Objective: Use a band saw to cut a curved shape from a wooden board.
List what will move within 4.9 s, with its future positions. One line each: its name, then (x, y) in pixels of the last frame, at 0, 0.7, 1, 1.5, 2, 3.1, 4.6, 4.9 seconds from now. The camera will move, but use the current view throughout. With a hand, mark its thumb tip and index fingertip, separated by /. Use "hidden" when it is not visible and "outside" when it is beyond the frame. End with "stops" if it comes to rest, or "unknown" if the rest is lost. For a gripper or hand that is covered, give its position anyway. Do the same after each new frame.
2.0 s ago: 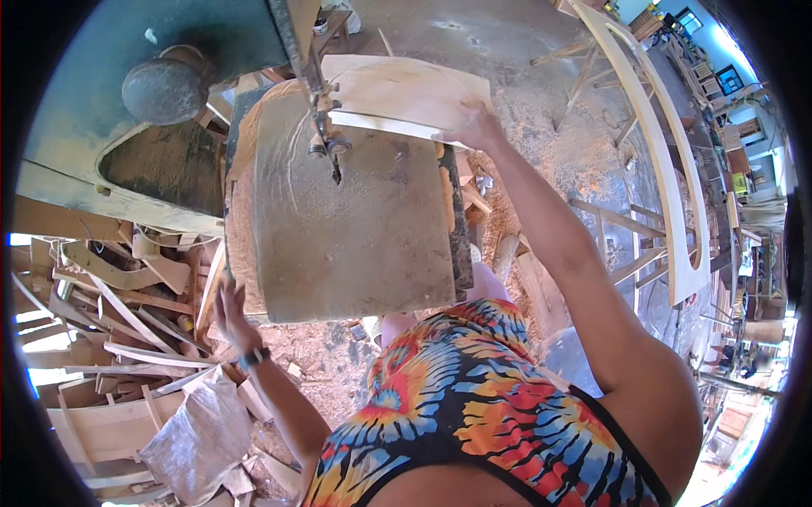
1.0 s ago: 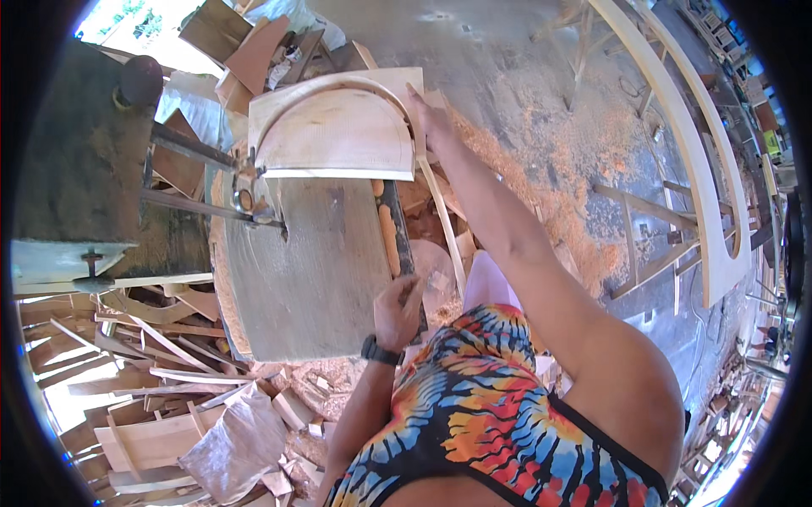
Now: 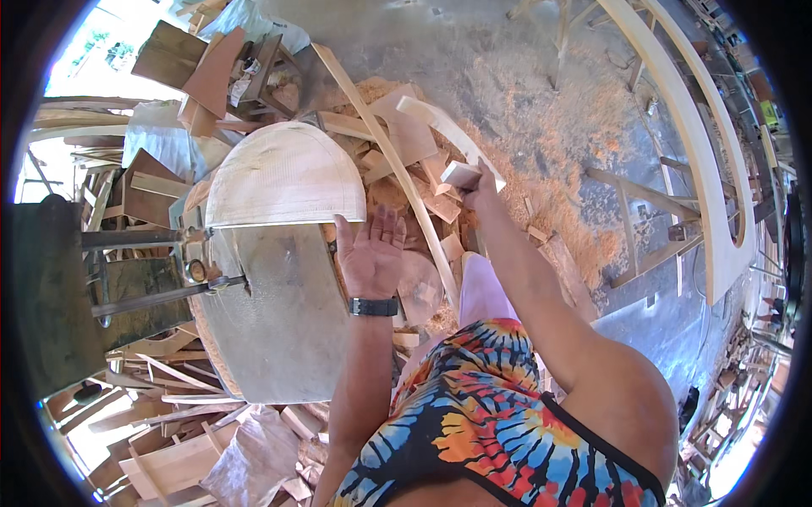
semicircular wooden board: (287, 177) (282, 194) (291, 202) (342, 231) (391, 318) (333, 355) (327, 289) (328, 279)
arch-shaped wooden offcut: (447, 127) (392, 198) (394, 220) hidden hidden hidden hidden hidden
left hand: (334, 218)/(373, 209) (331, 228)/(355, 222) (343, 247)/(367, 239) (407, 305)/(421, 299) (414, 410)/(425, 403) (313, 434)/(290, 396) (263, 341)/(252, 317) (265, 331)/(254, 308)
right hand: (478, 156)/(467, 165) (426, 234)/(413, 239) (416, 236)/(400, 248) (432, 184)/(414, 201) (437, 299)/(446, 285) (333, 257)/(339, 216) (377, 244)/(409, 204) (377, 234)/(410, 197)

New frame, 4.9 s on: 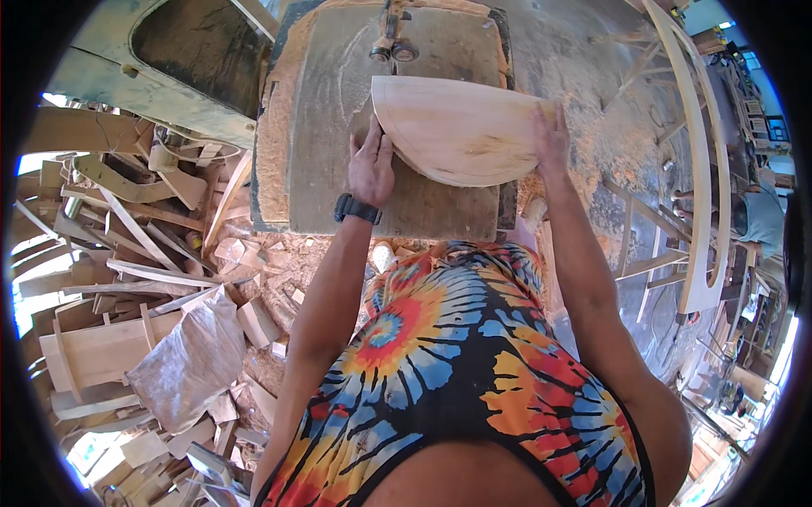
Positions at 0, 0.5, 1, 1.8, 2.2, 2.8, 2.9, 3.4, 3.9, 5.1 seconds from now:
semicircular wooden board: (458, 128) (458, 125) (461, 123) (462, 121) (461, 121) (460, 119) (462, 118) stops
left hand: (388, 137)/(376, 114) (388, 131)/(376, 109) (390, 131)/(378, 110) (391, 129)/(379, 108) (392, 127)/(378, 105) (391, 126)/(379, 103) (392, 124)/(380, 102) (389, 129)/(380, 104) (389, 127)/(381, 101) (390, 119)/(383, 93)

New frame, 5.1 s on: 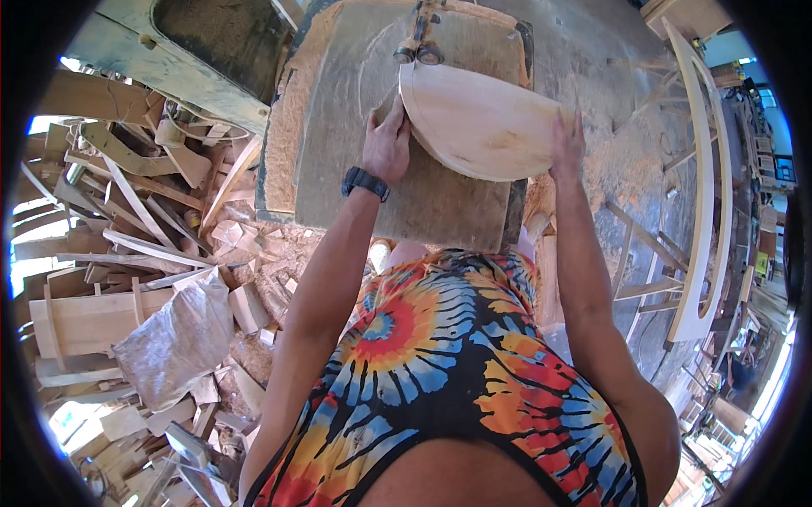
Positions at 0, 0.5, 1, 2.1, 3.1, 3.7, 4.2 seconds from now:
left hand: (406, 121)/(401, 93) (403, 119)/(401, 92) (404, 116)/(400, 88) (400, 114)/(400, 83) (395, 118)/(403, 78) stops
right hand: (556, 112)/(574, 109) (554, 111)/(573, 107) (555, 112)/(572, 109) (555, 115)/(572, 113) (555, 118)/(576, 117) (555, 122)/(576, 121) (555, 124)/(576, 126)

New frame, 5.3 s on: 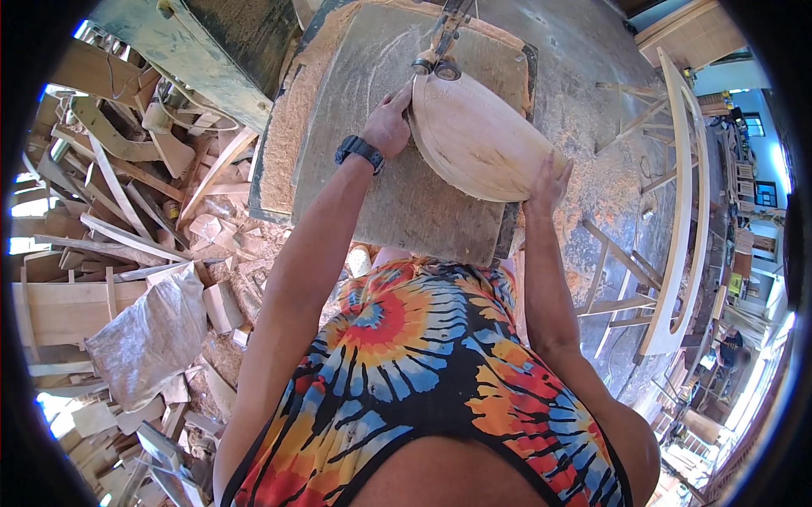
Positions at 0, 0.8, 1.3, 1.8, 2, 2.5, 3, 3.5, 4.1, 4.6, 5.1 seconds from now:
left hand: (401, 116)/(420, 80) (398, 115)/(419, 79) (395, 113)/(419, 76) (394, 109)/(420, 74) (396, 108)/(422, 75) (400, 103)/(423, 72) (395, 113)/(414, 77) (399, 159)/(408, 115) (399, 157)/(410, 112) (400, 154)/(409, 110) (397, 149)/(409, 105)
right hand: (549, 155)/(569, 158) (549, 156)/(568, 163) (549, 157)/(568, 165) (547, 157)/(566, 168) (547, 160)/(567, 169) (545, 159)/(567, 172) (549, 163)/(562, 171) (549, 150)/(552, 163) (550, 155)/(549, 166) (548, 154)/(551, 169) (544, 155)/(554, 177)

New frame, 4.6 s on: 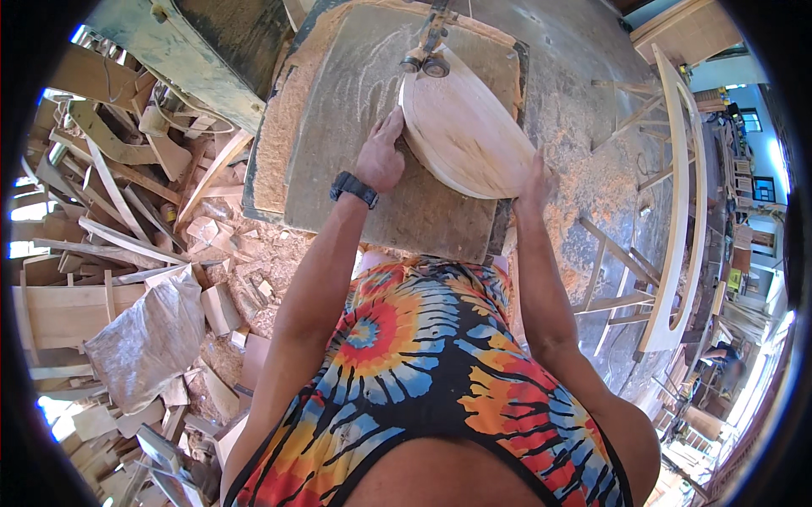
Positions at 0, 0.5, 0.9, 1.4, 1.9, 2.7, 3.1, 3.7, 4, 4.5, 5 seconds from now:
left hand: (392, 153)/(400, 108) (389, 148)/(400, 103) (389, 144)/(401, 102) (389, 141)/(402, 98) (391, 135)/(407, 93) (389, 132)/(406, 91) (393, 129)/(410, 87) (390, 127)/(407, 84) (389, 130)/(406, 89) (387, 127)/(407, 85) (385, 124)/(407, 82)
right hand: (541, 150)/(545, 166) (537, 151)/(548, 174) (537, 152)/(539, 163) (535, 155)/(543, 172) (530, 161)/(542, 180) (535, 149)/(524, 160) stops

